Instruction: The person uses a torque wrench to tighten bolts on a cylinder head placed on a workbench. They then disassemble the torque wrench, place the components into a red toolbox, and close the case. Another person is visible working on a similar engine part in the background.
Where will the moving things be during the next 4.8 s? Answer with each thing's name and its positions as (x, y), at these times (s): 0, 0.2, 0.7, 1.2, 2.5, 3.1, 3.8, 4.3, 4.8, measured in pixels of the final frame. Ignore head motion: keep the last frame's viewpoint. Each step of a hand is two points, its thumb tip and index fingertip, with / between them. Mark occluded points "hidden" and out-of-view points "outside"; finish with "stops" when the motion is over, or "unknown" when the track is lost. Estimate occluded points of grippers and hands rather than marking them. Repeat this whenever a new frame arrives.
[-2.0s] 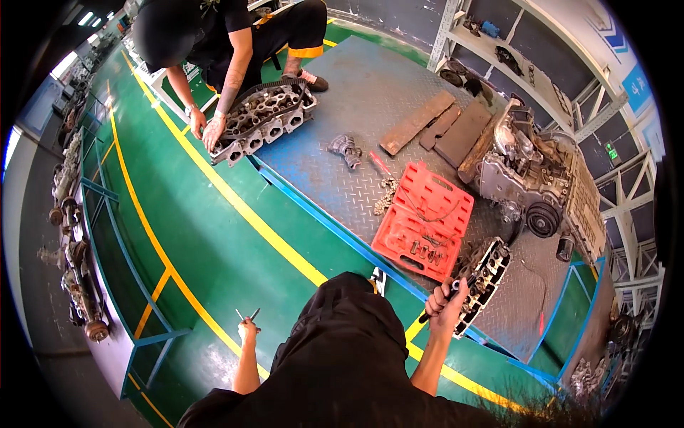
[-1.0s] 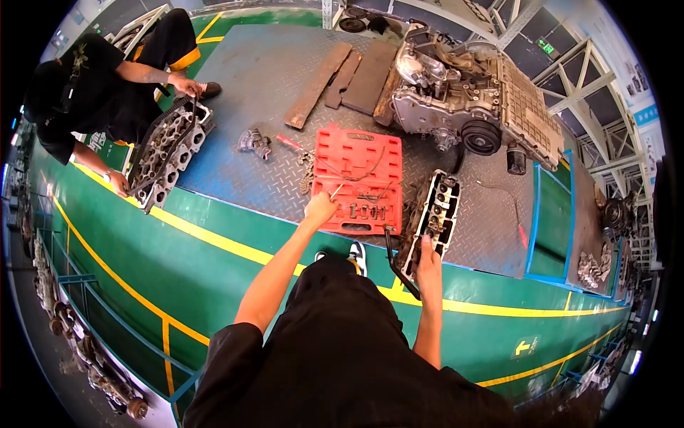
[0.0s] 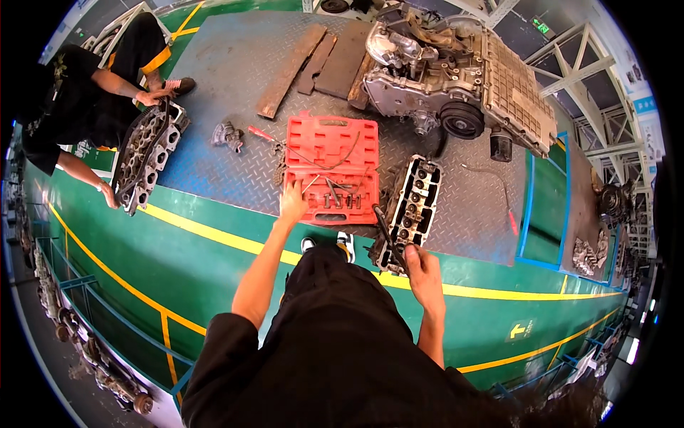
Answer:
black C-shaped clamp frame: (389, 240) (389, 232) (375, 236) (343, 273) (254, 284) (229, 293) (225, 297) (225, 287) (241, 281)
short threaded screw rod: hidden hidden (326, 188) (323, 227) (280, 310) (284, 311) (274, 306) (242, 317) (241, 315)
left hand: (305, 190)/(302, 184) (335, 213)/(334, 208) (318, 183)/(330, 175) (284, 226)/(303, 221) (274, 317)/(252, 307) (274, 333)/(245, 317) (264, 332)/(235, 319) (217, 327)/(211, 318) (216, 324)/(212, 308)
right hand: (408, 246)/(407, 251) (412, 261)/(416, 254) (397, 289)/(405, 283) (454, 246)/(428, 262) (275, 313)/(270, 293) (288, 305)/(280, 301) (277, 299)/(267, 295) (250, 314)/(249, 315) (258, 322)/(246, 304)

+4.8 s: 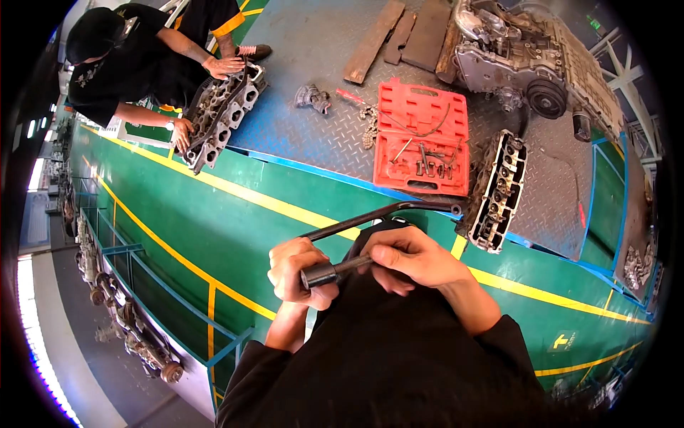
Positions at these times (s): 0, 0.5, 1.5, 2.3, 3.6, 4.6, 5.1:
black C-shaped clamp frame: (366, 218) (358, 207) (358, 193) (283, 203) (277, 228) (333, 231) (331, 233)
short threaded screw rod: (355, 263) (391, 241) (399, 216) hidden hidden (350, 248) (349, 248)
left hand: (324, 273)/(316, 255) (382, 252)/(352, 236) (385, 235)/(359, 219) (354, 212)/(338, 199) (346, 247)/(329, 238) (337, 267)/(314, 254) (340, 268)/(313, 255)
right hand: (380, 272)/(361, 251) (405, 228)/(391, 247) (415, 203)/(389, 217) (385, 187)/(358, 200) (388, 225)/(358, 227) (368, 236)/(346, 260) (370, 237)/(349, 254)

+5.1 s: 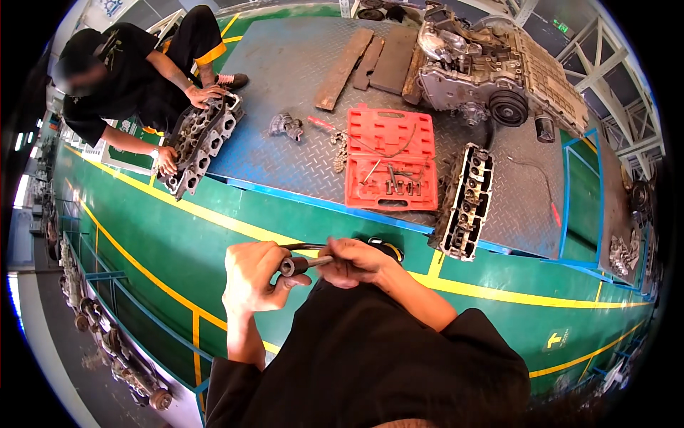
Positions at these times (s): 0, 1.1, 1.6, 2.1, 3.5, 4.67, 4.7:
black C-shaped clamp frame: (301, 246) (291, 214) (313, 172) (324, 165) (326, 159) stops
short threaded screw rod: (320, 260) (380, 223) (412, 202) (407, 151) (399, 192) (417, 186) (417, 184)
red-handled flexible pickup tool: (361, 146) (361, 146) (361, 146) (365, 142) (347, 76) stops
left hand: (311, 277)/(285, 265) (250, 171)/(252, 189) (254, 183)/(264, 189) (287, 181)/(291, 197) (307, 181)/(310, 181) (376, 178)/(369, 174) (376, 176)/(370, 172)
right hand: (338, 248)/(321, 266) (381, 218)/(373, 242) (404, 196)/(405, 203) (401, 151)/(404, 161) (395, 189)/(403, 194) (405, 181)/(410, 186) (408, 178)/(415, 183)

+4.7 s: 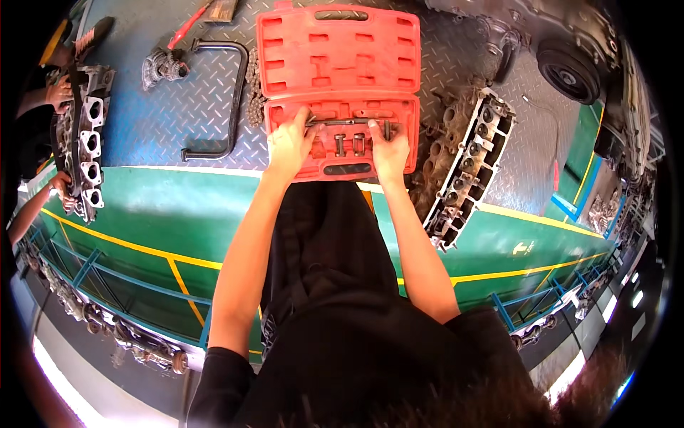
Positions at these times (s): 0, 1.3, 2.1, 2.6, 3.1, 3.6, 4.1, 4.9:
black C-shaped clamp frame: (236, 102) (236, 102) (244, 95) (215, 133) (352, 97) (343, 99) stops
short threaded screw rod: (387, 131) (390, 116) (373, 180) (371, 131) hidden hidden hidden hidden
thin silver handle pin: (311, 120) (316, 105) hidden hidden hidden hidden hidden hidden
left hand: (320, 125)/(309, 117) (317, 118)/(304, 115) (241, 144)/(227, 137) (172, 197)/(170, 207) (298, 111)/(293, 96) (285, 139)/(268, 145) (290, 139)/(267, 147) (295, 158)/(272, 153)
right hand: (374, 123)/(384, 125) (368, 125)/(393, 131) (361, 180)/(363, 180) (353, 138)/(360, 127) (410, 122)/(424, 122) (399, 132)/(415, 131) (399, 131)/(417, 132) (392, 148)/(407, 144)

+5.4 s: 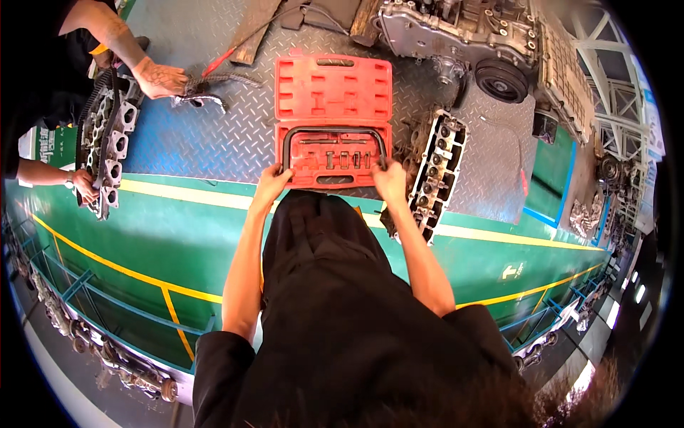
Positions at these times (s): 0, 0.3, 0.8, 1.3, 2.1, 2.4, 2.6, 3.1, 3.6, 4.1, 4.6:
black C-shaped clamp frame: (333, 129) (355, 152) (365, 145) (363, 67) (336, 128) (336, 128) (335, 130) (334, 132) (335, 135) (337, 132) (336, 128)
short threaded screw rod: hidden hidden hidden (363, 132) hidden hidden hidden hidden hidden hidden (302, 161)
left hand: (292, 169)/(288, 174) (350, 207)/(341, 189) (325, 178)/(321, 169) (317, 134)/(319, 135) (290, 178)/(277, 171) (288, 170)/(270, 167) (292, 168)/(273, 171) (289, 163)/(274, 167) (290, 169)/(271, 167) (291, 167)/(274, 170) (248, 219)/(247, 224)
right hand: (373, 162)/(380, 161) (325, 163)/(331, 167) (353, 198)/(355, 187) (356, 151)/(354, 131) (379, 157)/(393, 155) (388, 151)/(401, 156) (380, 151)/(395, 159) (375, 152)/(388, 150) (376, 156)/(388, 156) (380, 152)/(393, 154) (321, 169)/(313, 158)

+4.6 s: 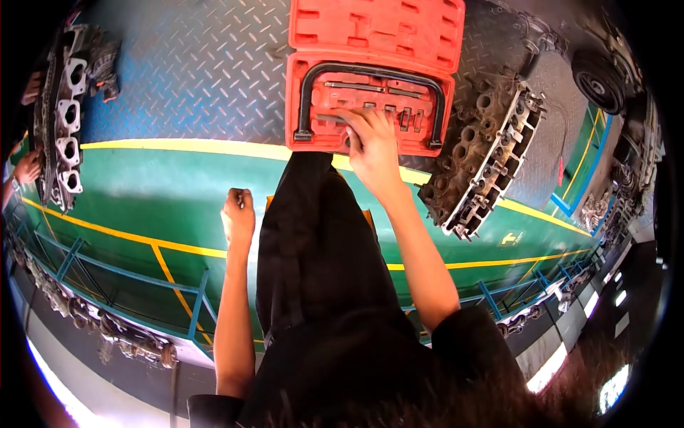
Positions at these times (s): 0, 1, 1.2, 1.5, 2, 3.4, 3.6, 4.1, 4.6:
short threaded screw rod: (331, 118) (333, 117) (332, 111) (335, 118) (335, 118) (350, 118) (339, 113) (286, 177) (244, 234)
left hand: (246, 190)/(244, 195) (249, 247)/(252, 251) (261, 283)/(264, 282) (267, 280)/(270, 280) (233, 158)/(235, 158) (332, 121)/(332, 103) (325, 118)/(326, 105) (305, 117)/(296, 118) (251, 224)/(257, 240)
right hand: (355, 128)/(345, 112) (361, 128)/(355, 115) (357, 116)/(350, 108) (360, 128)/(360, 109) (356, 178)/(355, 168) (517, 201)/(515, 193) (524, 205)/(521, 197) (459, 214)/(466, 196) (459, 203)/(468, 204)

